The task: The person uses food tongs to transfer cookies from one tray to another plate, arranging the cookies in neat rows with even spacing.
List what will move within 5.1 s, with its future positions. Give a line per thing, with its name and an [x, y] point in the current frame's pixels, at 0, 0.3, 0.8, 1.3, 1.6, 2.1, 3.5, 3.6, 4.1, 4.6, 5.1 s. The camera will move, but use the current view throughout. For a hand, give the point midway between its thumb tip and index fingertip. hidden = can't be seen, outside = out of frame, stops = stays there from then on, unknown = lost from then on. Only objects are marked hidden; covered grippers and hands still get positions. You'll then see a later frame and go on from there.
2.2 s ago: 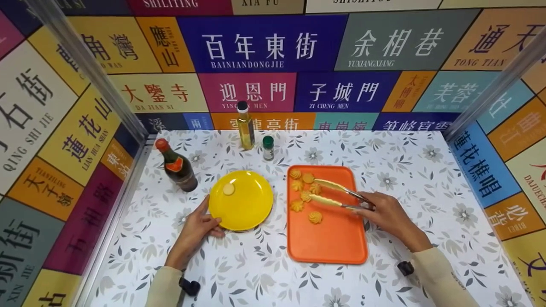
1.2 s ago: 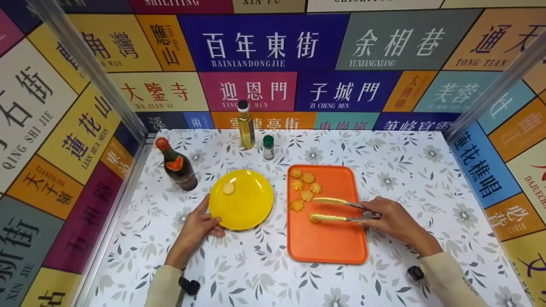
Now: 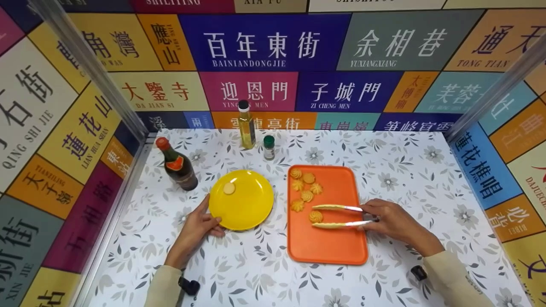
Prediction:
metal tongs with yellow tips: [346, 217] [346, 216] [346, 216] [345, 217] [345, 217] [345, 217] [345, 214] [344, 213] [342, 211] [341, 207] [339, 205]
round golden swirl cookie: [316, 217] [316, 217] [316, 217] [316, 217] [316, 217] [316, 217] [315, 214] [315, 213] [313, 211] [311, 208] [308, 206]
right hand: [363, 216] [362, 216] [361, 215] [360, 214] [360, 214] [361, 214] [361, 212] [360, 211] [359, 210] [357, 207] [355, 206]

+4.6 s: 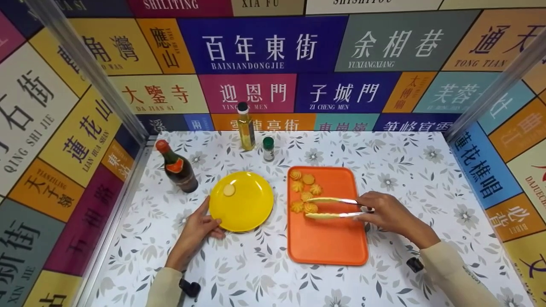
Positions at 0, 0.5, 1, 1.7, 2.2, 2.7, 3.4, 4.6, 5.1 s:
metal tongs with yellow tips: [340, 208] [339, 206] [336, 204] [332, 201] [326, 200] [322, 196] [314, 193] [298, 191] [293, 191]
round golden swirl cookie: [311, 209] [308, 207] [306, 205] [302, 203] [297, 201] [294, 198] [285, 196] [270, 194] [266, 194]
right hand: [357, 208] [355, 206] [352, 203] [348, 202] [343, 198] [339, 195] [331, 191] [314, 187] [309, 188]

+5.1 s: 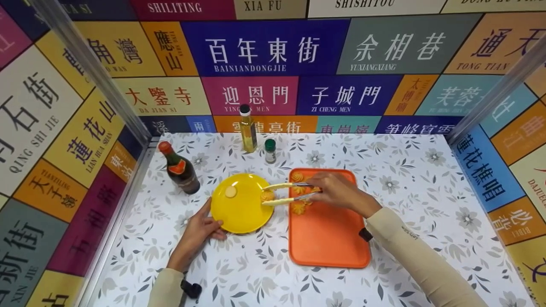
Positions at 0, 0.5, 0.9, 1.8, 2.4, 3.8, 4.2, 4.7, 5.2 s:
metal tongs with yellow tips: [294, 193] [289, 192] [286, 192] [280, 191] [276, 190] [269, 187] stops
round golden swirl cookie: [268, 196] [263, 197] [261, 195] [256, 196] [253, 195] [247, 191] stops
right hand: [310, 190] [306, 191] [302, 190] [298, 192] [296, 190] [285, 188] stops

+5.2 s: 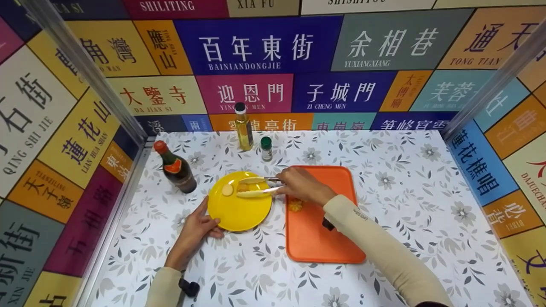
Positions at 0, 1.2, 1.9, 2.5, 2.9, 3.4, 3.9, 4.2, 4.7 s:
metal tongs with yellow tips: [264, 186] [267, 188] [277, 183] [290, 182] [298, 181] [306, 181] [312, 182] [315, 183] [320, 184]
right hand: [280, 187] [285, 188] [294, 183] [306, 181] [314, 182] [323, 182] [328, 183] [332, 186] [337, 188]

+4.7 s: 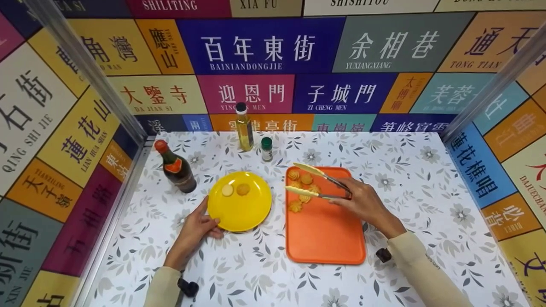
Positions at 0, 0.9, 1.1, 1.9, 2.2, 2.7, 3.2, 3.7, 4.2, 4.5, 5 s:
metal tongs with yellow tips: [320, 185] [327, 190] [329, 190] [337, 192] [339, 193] [341, 193] [341, 194] [339, 193] [342, 194] stops
right hand: [337, 189] [347, 195] [349, 195] [356, 196] [358, 196] [360, 197] [359, 195] [358, 195] [360, 196] stops

